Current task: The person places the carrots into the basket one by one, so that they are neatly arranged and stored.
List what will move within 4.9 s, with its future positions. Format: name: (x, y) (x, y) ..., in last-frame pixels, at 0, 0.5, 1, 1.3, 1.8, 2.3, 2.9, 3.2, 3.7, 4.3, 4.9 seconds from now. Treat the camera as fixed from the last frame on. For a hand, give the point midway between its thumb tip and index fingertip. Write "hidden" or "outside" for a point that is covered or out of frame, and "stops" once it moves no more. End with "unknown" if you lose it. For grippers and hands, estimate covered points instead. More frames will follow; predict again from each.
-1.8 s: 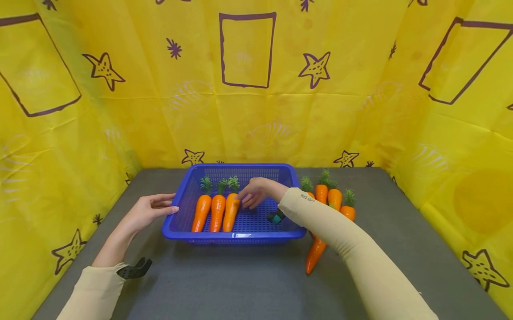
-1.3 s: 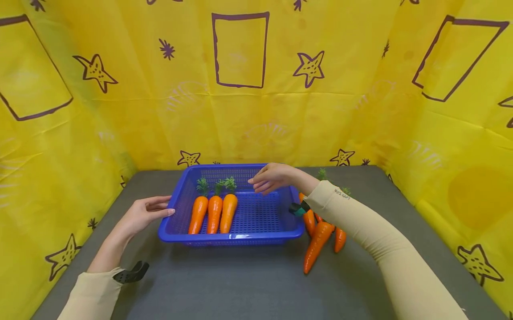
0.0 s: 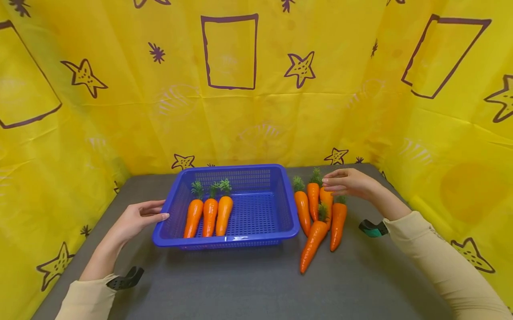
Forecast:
orange toy carrot with green top: (337, 223) (337, 223) (337, 223) (337, 223) (338, 222) (339, 222) (341, 214) (339, 207) (330, 196) (318, 187) (301, 183)
right hand: (323, 181) (347, 195) (346, 210) (343, 213) (340, 213) (341, 212) (345, 202) (343, 193) (332, 182) (319, 173) (303, 169)

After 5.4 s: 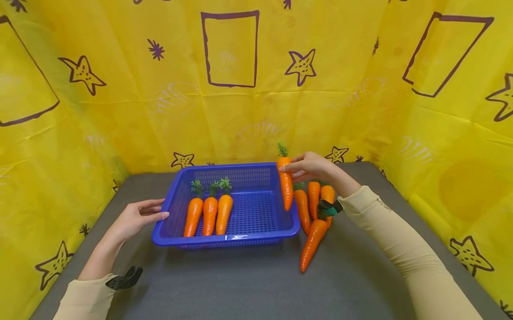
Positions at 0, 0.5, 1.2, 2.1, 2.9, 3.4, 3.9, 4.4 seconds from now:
orange toy carrot with green top: (285, 181) (265, 186) (245, 199) (237, 211) (235, 213) (237, 214) stops
right hand: (283, 167) (262, 172) (238, 189) (235, 198) (236, 205) (236, 204) (241, 199) (248, 185)

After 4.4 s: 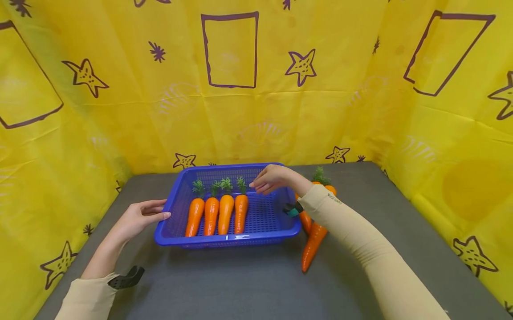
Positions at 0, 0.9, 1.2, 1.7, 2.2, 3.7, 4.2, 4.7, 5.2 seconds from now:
light orange toy carrot with green top: (330, 191) (330, 191) (330, 191) (330, 191) (330, 191) (330, 203) (335, 204) (341, 203) (345, 200)
right hand: (249, 185) (292, 172) (305, 174) (324, 180) (335, 190) (331, 195) (340, 195) (344, 194) (347, 191)

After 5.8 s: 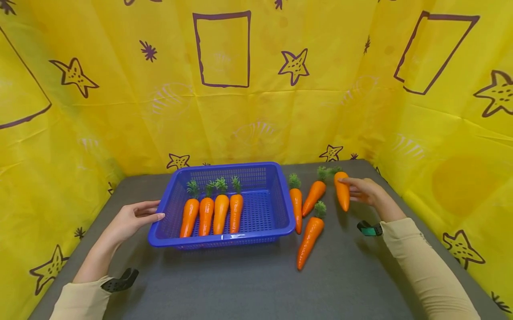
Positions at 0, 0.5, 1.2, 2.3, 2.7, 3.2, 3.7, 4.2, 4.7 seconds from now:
light orange toy carrot with green top: (342, 190) (342, 186) (321, 180) (277, 183) (265, 187) (252, 195) (249, 202) (250, 206) (247, 209)
right hand: (341, 183) (339, 178) (318, 169) (271, 176) (259, 179) (246, 186) (245, 191) (247, 192) (246, 201)

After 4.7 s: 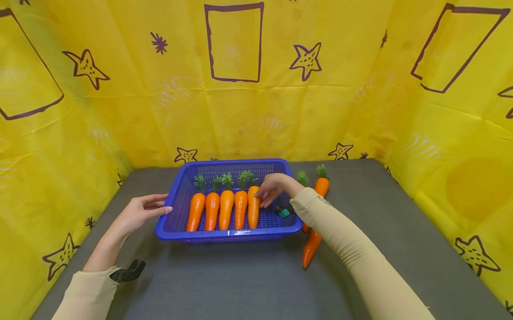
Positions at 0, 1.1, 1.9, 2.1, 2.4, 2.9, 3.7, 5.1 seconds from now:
right hand: (253, 198) (261, 186) (293, 177) (304, 180) (317, 189) (330, 206) (325, 223) (312, 229)

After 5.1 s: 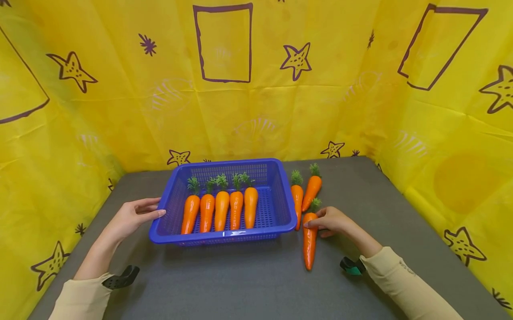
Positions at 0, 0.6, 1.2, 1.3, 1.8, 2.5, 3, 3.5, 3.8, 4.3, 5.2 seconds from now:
orange toy carrot with green top: (309, 238) (315, 235) (318, 217) (317, 213) (309, 201) (288, 190) (274, 187) (260, 191) (257, 194) (256, 201) (262, 204)
right hand: (306, 226) (310, 222) (315, 200) (315, 196) (305, 185) (282, 175) (267, 176) (253, 182) (250, 185) (250, 189) (257, 189)

